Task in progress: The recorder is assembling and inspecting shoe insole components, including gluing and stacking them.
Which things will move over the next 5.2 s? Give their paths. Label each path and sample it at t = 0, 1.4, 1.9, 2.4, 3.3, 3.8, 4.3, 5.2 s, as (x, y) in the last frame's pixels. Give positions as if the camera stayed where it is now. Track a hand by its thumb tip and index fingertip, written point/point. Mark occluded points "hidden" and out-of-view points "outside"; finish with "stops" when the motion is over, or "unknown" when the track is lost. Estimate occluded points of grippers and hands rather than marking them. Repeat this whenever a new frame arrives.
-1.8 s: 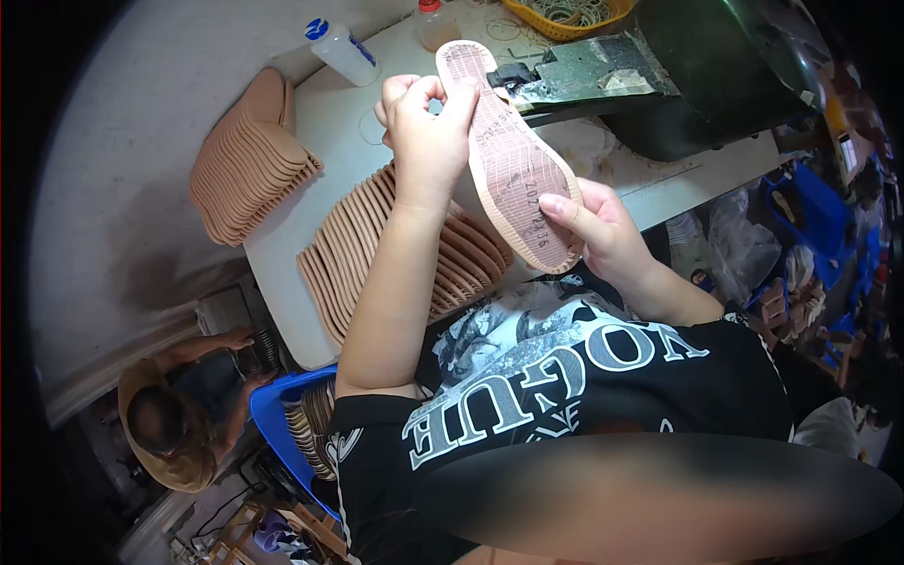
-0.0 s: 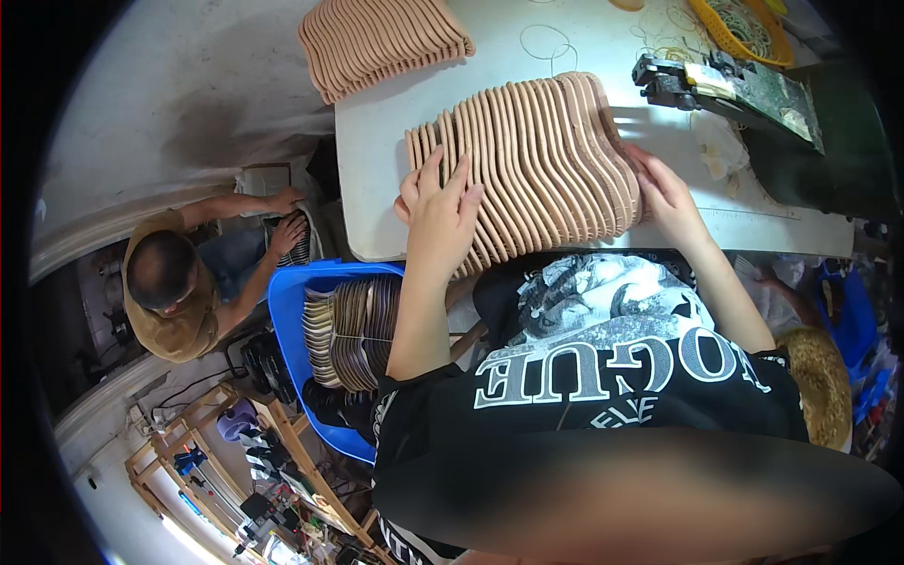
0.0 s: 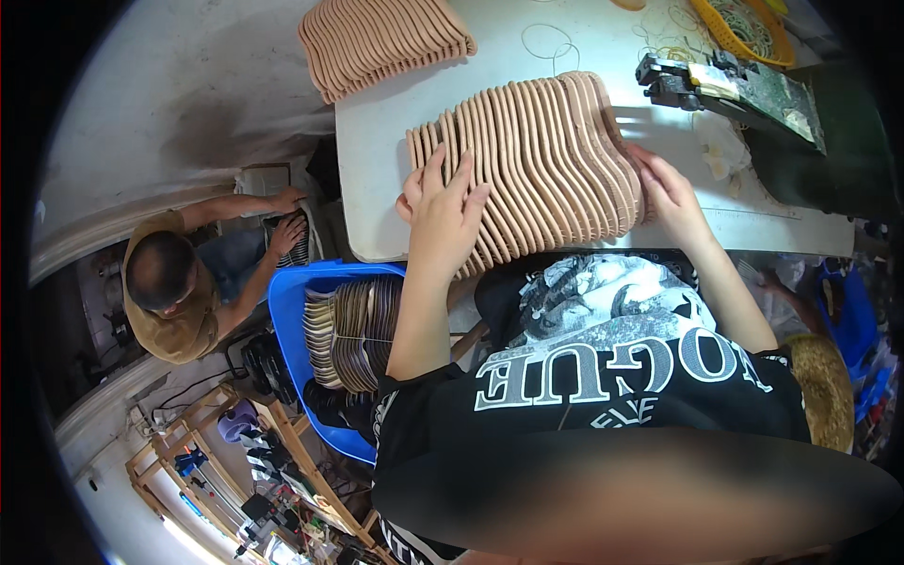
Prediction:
tan-edged insole with brown underside: (621, 151) (625, 132) hidden hidden hidden hidden hidden hidden
tan-edged insole with brown underside: hidden (480, 158) (569, 163) (656, 189) (668, 196) (678, 202) (683, 214) (751, 159)
left hand: (480, 191)/(469, 162) (470, 181)/(452, 157) (557, 202)/(539, 144) (607, 209)/(597, 169) (619, 182)/(600, 161) (626, 176)/(630, 164) (618, 172)/(620, 138) (676, 45)/(648, 54)
right hand: (641, 175)/(631, 148) (525, 191)/(541, 190) (596, 208)/(612, 198) (627, 206)/(640, 196) (648, 183)/(647, 179) (640, 202)/(653, 178) (646, 177)/(654, 166) (709, 221)/(685, 200)

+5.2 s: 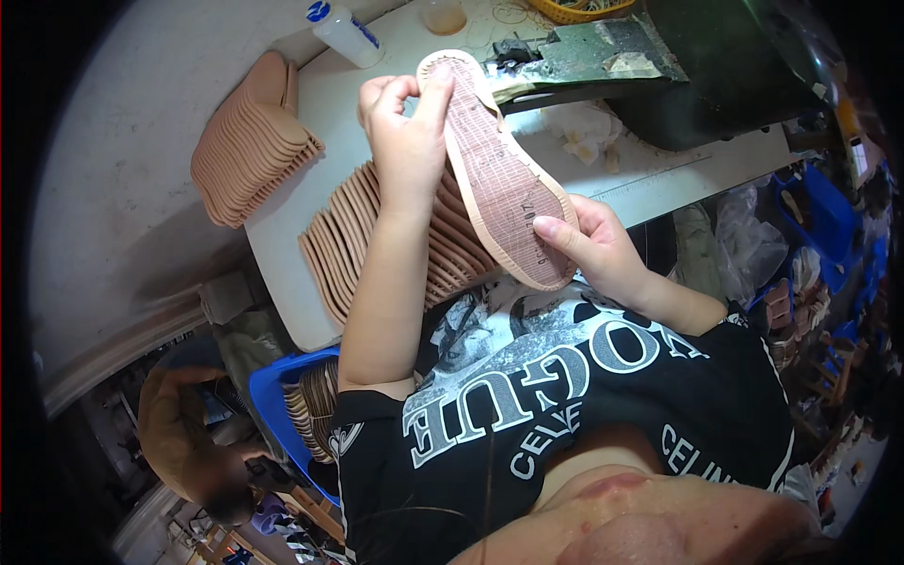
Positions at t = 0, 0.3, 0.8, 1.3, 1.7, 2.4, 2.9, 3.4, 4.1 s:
tan-edged insole with brown underside: (494, 169) (510, 141) (428, 159) (496, 225) (482, 171) (491, 166) (491, 166) hidden hidden
tan-edged insole with brown underside: hidden hidden hidden hidden hidden hidden (454, 201) (434, 190) (439, 182)
left hand: (442, 76)/(431, 97) (461, 59)/(438, 84) (397, 59)/(389, 81) (309, 247)/(296, 243) (344, 280)/(309, 281) (370, 269)/(330, 250) (447, 216)/(432, 197) (463, 222)/(433, 179) (459, 223)/(445, 195)
right hand: (538, 231)/(517, 219) (552, 196)/(527, 188) (485, 222)/(492, 215) (559, 251)/(552, 244) (538, 185)/(539, 154) (532, 166)/(531, 147) (520, 237)/(528, 229) (494, 208)/(499, 189) (484, 193)/(489, 182)

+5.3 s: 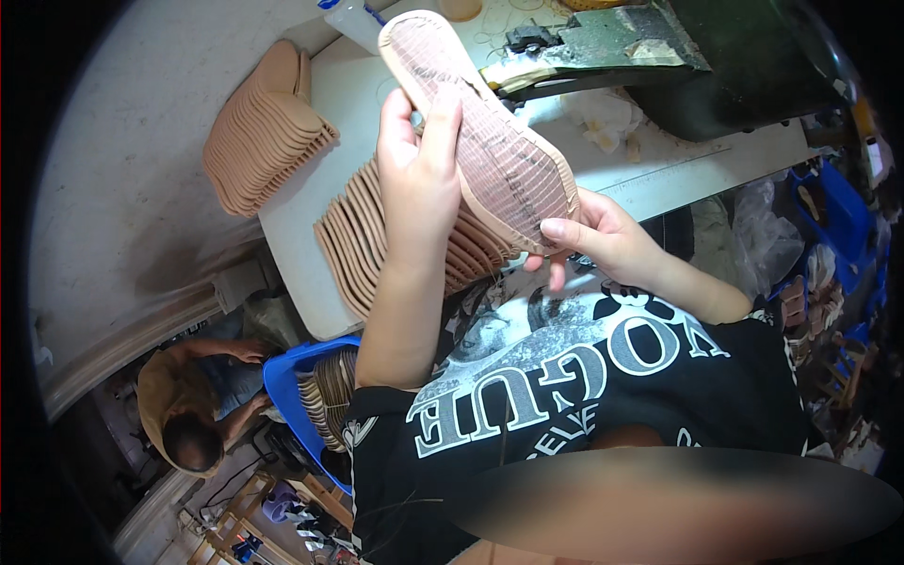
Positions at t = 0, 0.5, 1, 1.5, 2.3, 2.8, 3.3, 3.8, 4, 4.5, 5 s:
tan-edged insole with brown underside: (486, 138) (524, 105) (480, 148) (598, 167) (496, 161) (507, 137) (507, 137) (507, 137) (507, 137) hidden hidden
tan-edged insole with brown underside: hidden hidden hidden hidden hidden hidden hidden (446, 208) (457, 205) (443, 188) (423, 184)
left hand: (450, 93)/(451, 85) (492, 50)/(473, 62) (414, 97)/(414, 107) (461, 209)/(447, 188) (459, 258)/(451, 230) (350, 270)/(347, 261) (373, 272)/(364, 258) (370, 267)/(341, 261) (373, 266)/(338, 256) (424, 234)/(397, 188) (470, 230)/(425, 175)
right hand: (548, 225)/(520, 211) (576, 178)/(552, 178) (551, 226)/(556, 221) (635, 221)/(643, 224) (544, 198)/(546, 206) (517, 202)/(507, 174) (458, 182)/(469, 180) (462, 216)/(469, 210) (471, 224)/(485, 217) (495, 221)/(509, 212) (509, 209)/(509, 194)

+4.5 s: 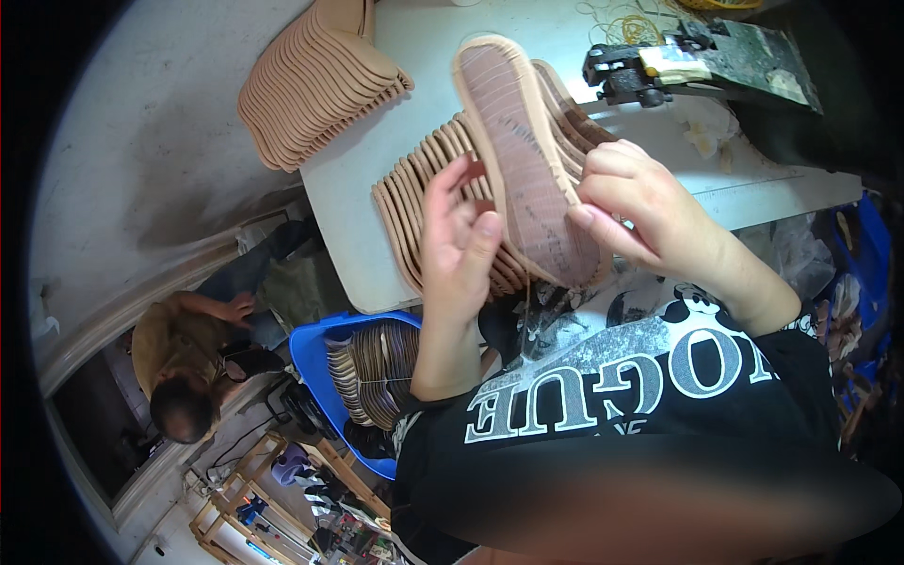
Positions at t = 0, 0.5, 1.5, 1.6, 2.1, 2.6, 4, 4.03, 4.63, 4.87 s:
tan-edged insole with brown underside: (525, 167) (521, 160) (539, 143) (539, 143) (544, 136) (628, 119) (602, 156) (586, 147) (588, 124) (588, 124)
left hand: (499, 215)/(468, 159) (560, 220)/(516, 150) (557, 194)/(533, 157) (551, 192)/(529, 159) (525, 149)/(502, 109) (576, 52)/(559, 86) (572, 195)/(557, 166) (570, 199)/(560, 165) (409, 257)/(387, 243) (427, 242)/(406, 238)
right hand: (579, 213)/(593, 204) (604, 204)/(608, 188) (588, 185)/(596, 173) (569, 181)/(582, 166) (628, 196)/(632, 137) (646, 199)/(620, 186) (633, 193)/(626, 165) (619, 190)/(610, 162) (562, 206)/(554, 193) (544, 234)/(537, 218)

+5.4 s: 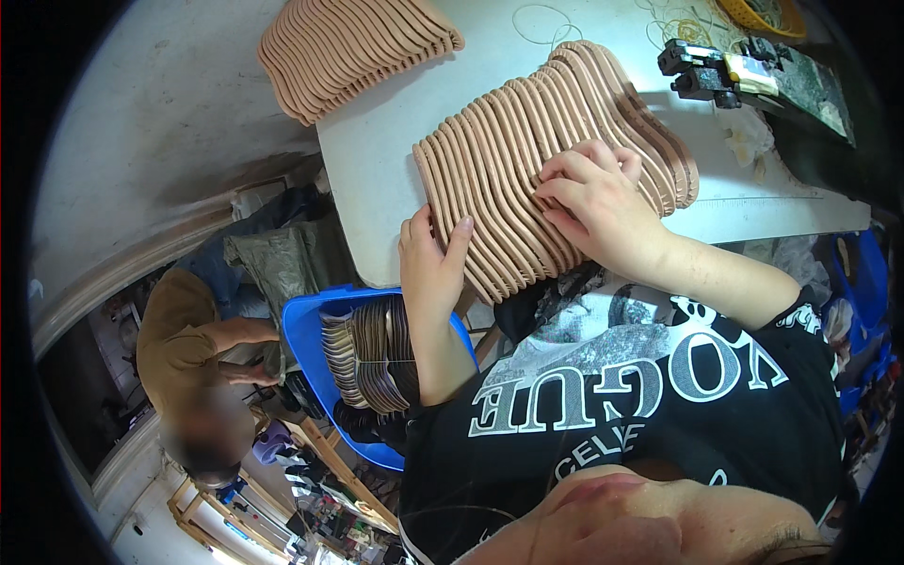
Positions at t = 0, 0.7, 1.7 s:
long stack of tan insoles: (544, 172) (544, 172) (521, 179)
left hand: (465, 222)/(432, 210) (476, 220)/(437, 207) (436, 165)/(413, 169)
right hand: (558, 215)/(551, 199) (544, 249)/(522, 220) (597, 171)/(596, 169)

